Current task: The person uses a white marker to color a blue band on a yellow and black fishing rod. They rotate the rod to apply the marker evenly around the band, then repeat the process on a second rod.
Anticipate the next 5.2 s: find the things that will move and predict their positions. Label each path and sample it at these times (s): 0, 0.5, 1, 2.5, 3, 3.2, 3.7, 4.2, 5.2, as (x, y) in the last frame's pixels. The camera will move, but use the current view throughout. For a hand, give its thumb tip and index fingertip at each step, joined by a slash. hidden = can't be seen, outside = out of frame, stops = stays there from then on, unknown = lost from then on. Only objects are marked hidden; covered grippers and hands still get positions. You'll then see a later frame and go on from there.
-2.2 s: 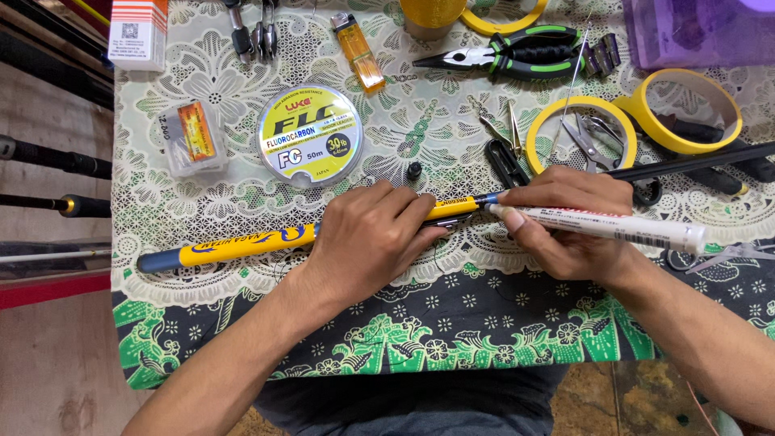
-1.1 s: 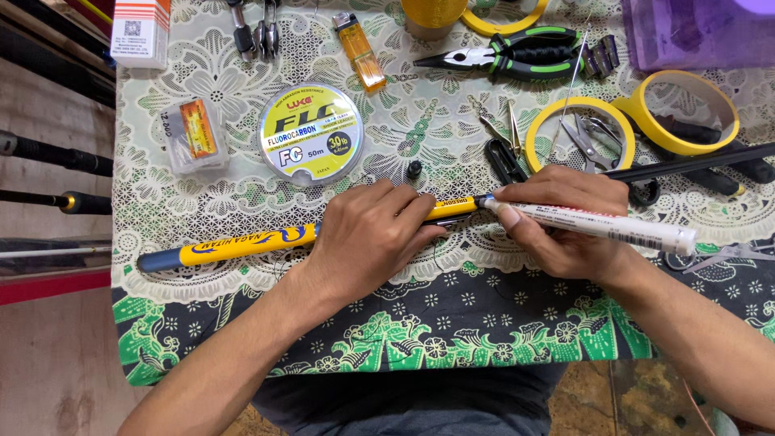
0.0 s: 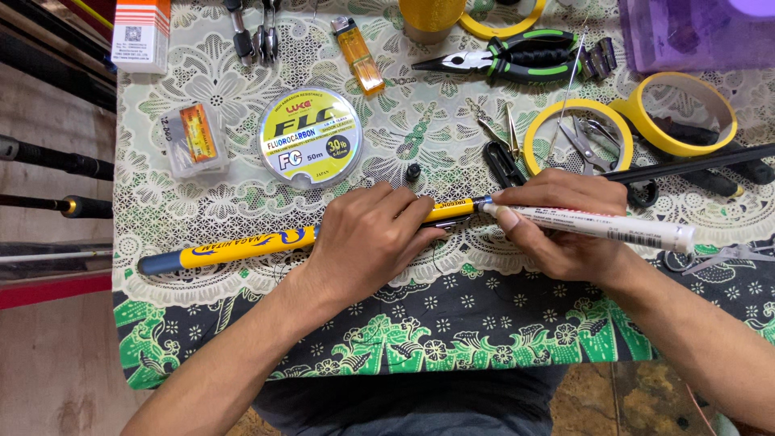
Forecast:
white marker pen: (591, 224) (592, 222) (594, 223) (606, 218) (606, 221) (602, 220) stops

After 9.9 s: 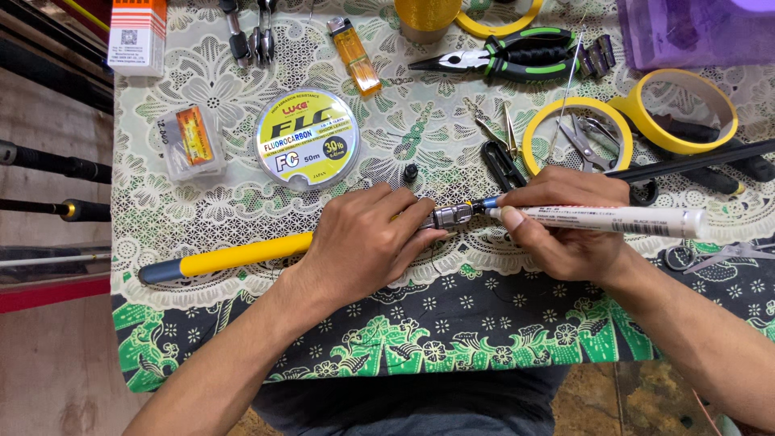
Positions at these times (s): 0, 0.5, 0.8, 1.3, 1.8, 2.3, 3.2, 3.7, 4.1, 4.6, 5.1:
yellow and black fishing rod: (487, 203) (488, 203) (486, 202) (485, 202) (485, 202) (487, 203) (494, 203) (502, 205) (504, 206) (514, 192) (571, 128)
white marker pen: (598, 219) (599, 219) (596, 223) (589, 222) (591, 219) (595, 217) (617, 223) (632, 204) (675, 204) outside outside
left hand: (447, 229)/(420, 216) (445, 226)/(418, 215) (443, 222)/(419, 206) (443, 220)/(422, 203) (443, 219)/(419, 207) (444, 219)/(418, 208) (444, 222)/(423, 202) (437, 236)/(426, 208) (441, 235)/(424, 217) (449, 230)/(434, 202) (460, 210)/(436, 162)
right hand: (506, 205)/(500, 204) (508, 205)/(502, 206) (504, 206)/(497, 203) (499, 209)/(494, 204) (501, 207)/(497, 207) (505, 204)/(501, 200) (523, 193)/(516, 180) (581, 173)/(575, 132) (640, 168)/(640, 126) outside outside

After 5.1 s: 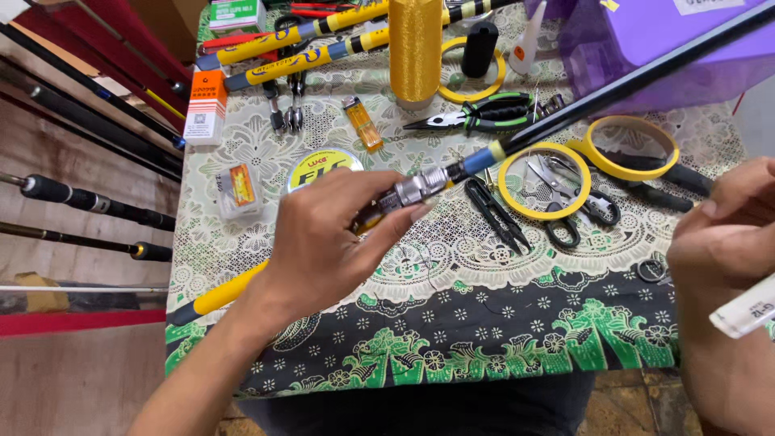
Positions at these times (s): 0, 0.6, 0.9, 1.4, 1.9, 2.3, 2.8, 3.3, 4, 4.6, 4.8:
yellow and black fishing rod: (490, 155) outside outside (437, 28) (411, 192) (383, 213) (389, 214) (384, 216) (381, 229) (368, 222) (370, 222)
white marker pen: (751, 309) (578, 280) (558, 300) (661, 273) (689, 225) (643, 214) (628, 192) (611, 208) (606, 215) (596, 201) (605, 193)
left hand: (424, 214)/(407, 183) (432, 122)/(481, 118) (403, 89)/(509, 56) (441, 201)/(466, 140) (367, 303)/(349, 266) (359, 251)/(325, 192) (357, 227)/(340, 221) (354, 228)/(345, 212) (348, 241)/(342, 227) (335, 242)/(330, 228) (336, 244)/(332, 232)
right hand: (747, 199)/(733, 218) (512, 288)/(544, 239) (480, 307)/(517, 262) (583, 248)/(631, 226) (611, 236)/(680, 192) (585, 224)/(633, 188) (575, 207)/(615, 165) (571, 218)/(584, 187) (576, 223)/(569, 189) (560, 217)/(555, 180) (558, 211)/(559, 172)

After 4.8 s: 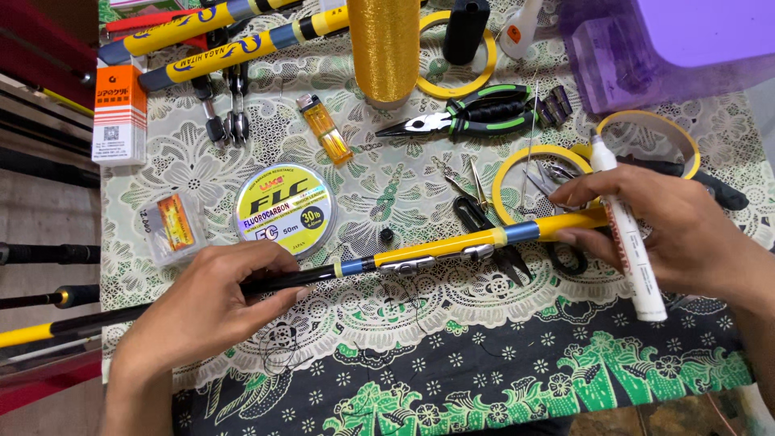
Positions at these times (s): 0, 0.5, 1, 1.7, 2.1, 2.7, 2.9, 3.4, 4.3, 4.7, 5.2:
yellow and black fishing rod: (341, 269) (345, 298) (351, 310) (361, 308) (369, 321) (372, 328) (373, 328) (373, 324) (369, 320) stops
white marker pen: (626, 226) (632, 221) (632, 230) (624, 177) (610, 247) (510, 247) (542, 200) (568, 184) (445, 199) (495, 172) (755, 219)
thin yellow tape roll: (545, 190) (545, 190) (545, 190) (547, 167) (547, 185) stops
black-handled scissors: (559, 206) (559, 206) (559, 206) (553, 184) (555, 193) stops
black thread snips: (490, 236) (490, 236) (490, 236) (490, 236) (490, 236) (472, 228) (493, 181) (521, 128) stops
black-handled cutting pliers: (672, 176) (672, 176) (672, 176) (672, 176) (672, 176) (672, 176) (672, 176) (672, 176) (672, 176) (672, 176) (664, 196)
left hand: (302, 296)/(296, 278) (305, 317)/(297, 306) (313, 327)/(302, 320) (323, 326)/(315, 320) (329, 345)/(323, 329) (337, 349)/(325, 332) (338, 351)/(326, 333) (335, 345)/(328, 326) (333, 343)/(327, 326) stops
right hand: (567, 244)/(569, 198) (580, 259)/(583, 192) (580, 284)/(604, 204) (594, 190)/(608, 156) (557, 259)/(565, 211) (487, 261)/(494, 228) (509, 213)/(523, 176) (520, 197)/(535, 160) (437, 200)/(423, 186) (456, 190)/(470, 150) (684, 234)/(739, 196)

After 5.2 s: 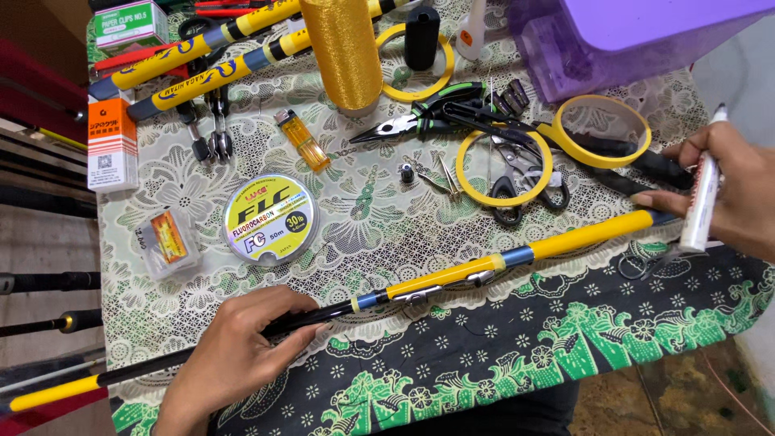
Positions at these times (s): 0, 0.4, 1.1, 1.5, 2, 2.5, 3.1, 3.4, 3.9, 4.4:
yellow and black fishing rod: (355, 304) (358, 299) (357, 289) (359, 289) (364, 312) (362, 289) (369, 286) (372, 285) (369, 278) (350, 279)
white marker pen: (705, 182) (718, 140) (663, 167) (636, 169) (671, 215) (688, 174) (618, 187) (637, 180) (650, 200) (592, 216)
wide yellow tape roll: (602, 131) (616, 122) (610, 126) (611, 127) (645, 179) (604, 204) stops
black-handled cutting pliers: (624, 170) (601, 128) (591, 131) stops
left hand: (320, 329)/(315, 315) (321, 324)/(318, 311) (323, 315)/(320, 300) (325, 315)/(320, 300) (331, 335)/(327, 321) (326, 319)/(322, 299) (338, 313)/(333, 295) (340, 312)/(335, 296) (337, 302)/(329, 286) (317, 302)/(309, 284)
right hand: (645, 203)/(688, 162) (658, 163)/(702, 116) (607, 176)/(638, 147) (618, 178)/(618, 157) (620, 224)/(638, 197) (602, 173)/(638, 144) (569, 184)/(588, 162) (592, 173)/(615, 158) (626, 192)/(565, 148) (518, 224)/(502, 199)

